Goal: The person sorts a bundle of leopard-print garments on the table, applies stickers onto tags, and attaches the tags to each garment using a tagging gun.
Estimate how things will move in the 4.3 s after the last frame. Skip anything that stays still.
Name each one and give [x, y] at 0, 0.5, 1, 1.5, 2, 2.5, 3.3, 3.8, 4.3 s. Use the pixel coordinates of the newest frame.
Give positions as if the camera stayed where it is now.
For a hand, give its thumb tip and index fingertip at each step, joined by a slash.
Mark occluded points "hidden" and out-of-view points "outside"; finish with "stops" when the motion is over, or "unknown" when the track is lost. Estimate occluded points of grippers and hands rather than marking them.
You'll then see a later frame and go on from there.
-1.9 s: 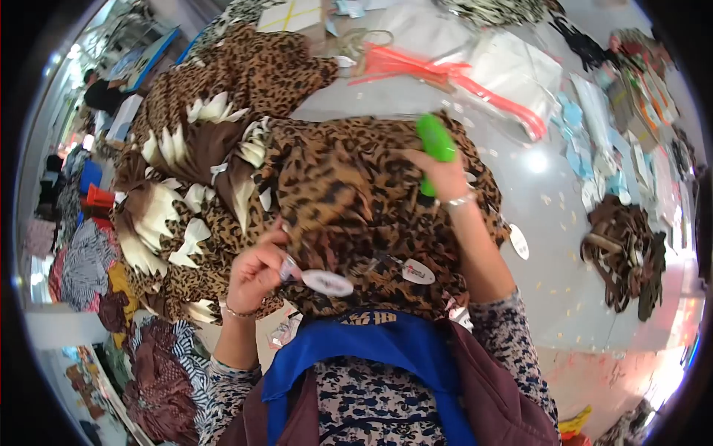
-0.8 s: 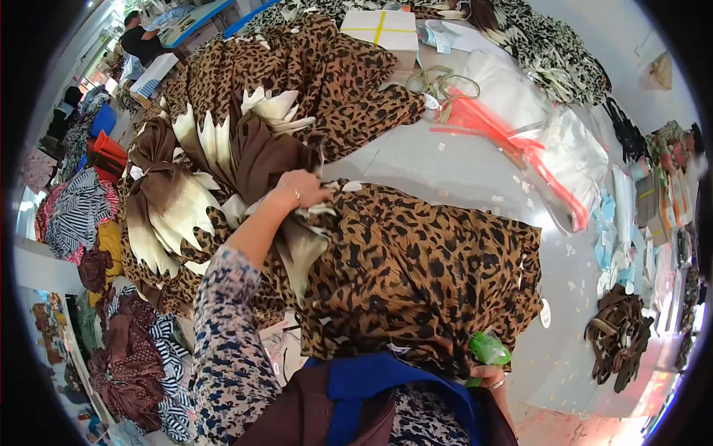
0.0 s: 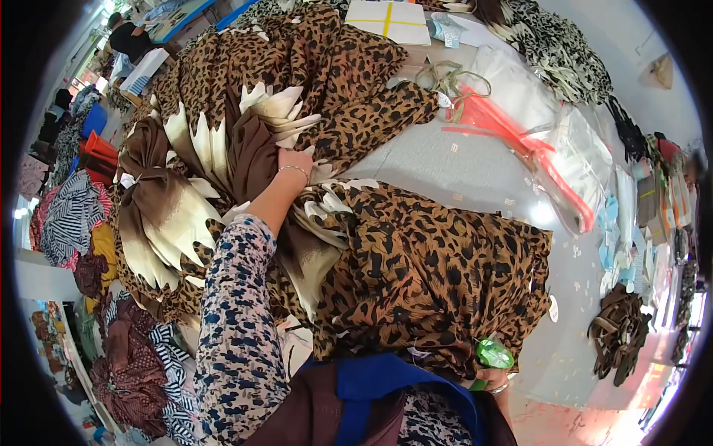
green tagging gun: [494, 356] [490, 353] [488, 353] [498, 362] [461, 359] [526, 344] [606, 310] [644, 341] [644, 359]
leopard-print garment: [435, 273] [435, 273] [435, 273] [435, 273] [457, 251] [443, 244] [429, 248] [423, 247] [433, 251]
leopard-print garment bundle with brown and cream ends: [295, 139] [300, 92] [228, 120] [259, 92] stops
left hand: [303, 166]/[301, 160] [272, 51]/[270, 54] [149, 115]/[143, 101] [370, 166]/[376, 154] [492, 330]/[490, 287] [458, 298]/[475, 274] [450, 299]/[480, 282] [448, 297]/[473, 281] [467, 295]/[479, 278]
right hand: [479, 371]/[478, 335] [476, 374]/[476, 337] [475, 374]/[474, 338] [479, 376]/[484, 347] [461, 377]/[470, 344] [525, 364]/[525, 345] [605, 306]/[605, 318] [645, 331]/[644, 335] [644, 350]/[645, 352]

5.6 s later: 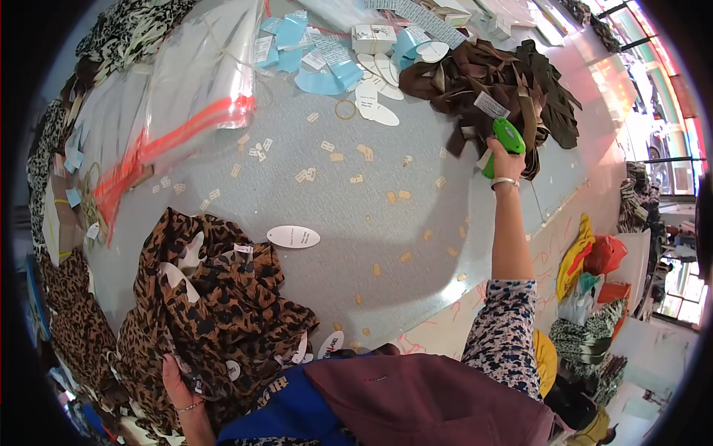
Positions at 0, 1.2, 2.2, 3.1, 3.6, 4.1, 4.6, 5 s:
green tagging gun: [505, 140] [340, 189] stops
white oval tag: [382, 115] [382, 115] [390, 125] [388, 158] [386, 175] stops
left hand: [165, 354]/[176, 339] [184, 343]/[189, 346] [177, 344]/[180, 341] [180, 344]/[178, 340] [185, 342]/[184, 344] [185, 341]/[186, 345] [184, 341]/[184, 341] [173, 338]/[158, 334]
right hand: [490, 138]/[497, 137] [387, 128]/[403, 114] [392, 134]/[402, 122] [404, 157]/[403, 152] [392, 106]/[402, 100] [386, 101]/[402, 93] [364, 85]/[384, 79] [342, 80]/[363, 76]

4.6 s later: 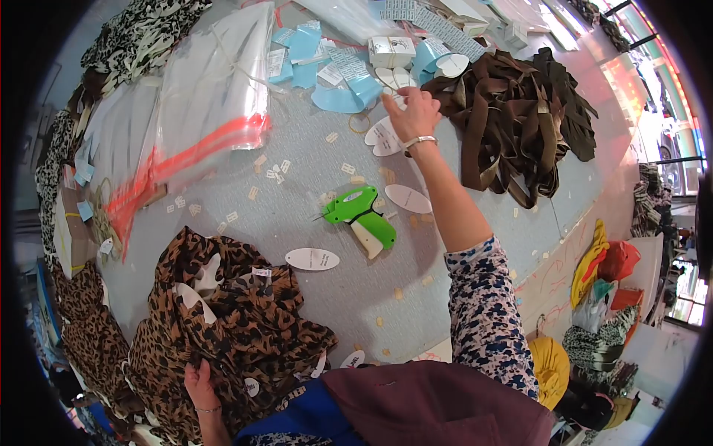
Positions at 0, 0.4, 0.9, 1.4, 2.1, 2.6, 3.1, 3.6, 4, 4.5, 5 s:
blue sticker sheet: [348, 86] [347, 92] [347, 222] [312, 286] [310, 274] [316, 275] [325, 270] [326, 278] [304, 287] [299, 295] [295, 292]
small white size sticker: hidden hidden hidden hidden [321, 279] [326, 286] [334, 290] [358, 281] [424, 195] [422, 213] [406, 213]
left hand: [203, 360]/[203, 359] [192, 358]/[177, 354] [270, 332]/[269, 310] [308, 289]/[317, 277] [306, 276]/[317, 270] [323, 292]/[326, 278] [320, 276]/[321, 274] [318, 273]/[317, 275] [293, 280]/[295, 280] [282, 287]/[285, 287] [272, 286]/[275, 284]
right hand: [382, 102]/[403, 95] [358, 96]/[381, 91] [351, 239]/[343, 226] [335, 333]/[332, 323] [343, 300]/[339, 284] [343, 294]/[333, 280] [343, 296]/[342, 292] [368, 273]/[369, 269] [424, 204]/[427, 189] [413, 223]/[422, 208] [408, 211]/[414, 212]

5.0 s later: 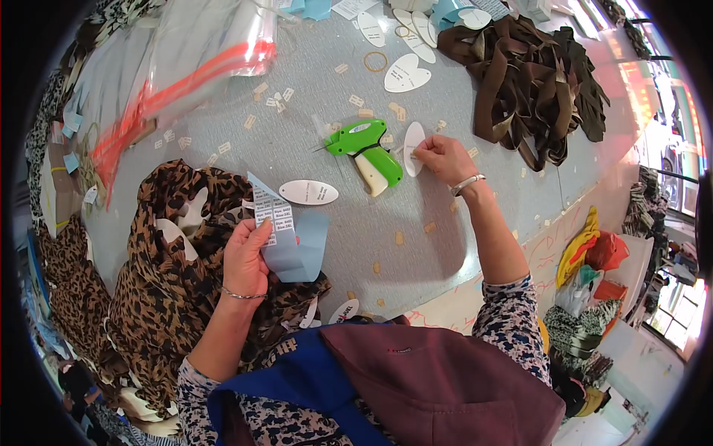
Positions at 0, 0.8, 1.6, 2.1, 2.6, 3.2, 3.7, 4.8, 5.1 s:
green tagging gun: [364, 147] [364, 147] [364, 147] [359, 154] [327, 276] [303, 314] [297, 314] [295, 305] [295, 306]
white oval tag: [414, 148] [407, 144] [329, 195] [256, 260] [260, 287] [256, 314] [250, 311] [252, 305] [252, 303]
blue sticker sheet: [287, 232] [285, 12] [318, 34] stops
left hand: [264, 221]/[268, 220] outside [341, 192]/[347, 181] [254, 259]/[262, 249] [259, 300]/[256, 277] [253, 330]/[251, 308] [245, 325]/[243, 306] [248, 314]/[248, 295] [260, 312]/[258, 295]
right hand: [417, 152]/[422, 155] [407, 157]/[426, 143] [349, 204]/[345, 192] [361, 185]/[384, 146] [320, 316]/[310, 283] [300, 352]/[287, 322] [293, 351]/[282, 330] [288, 343]/[281, 319] [288, 341]/[279, 321]

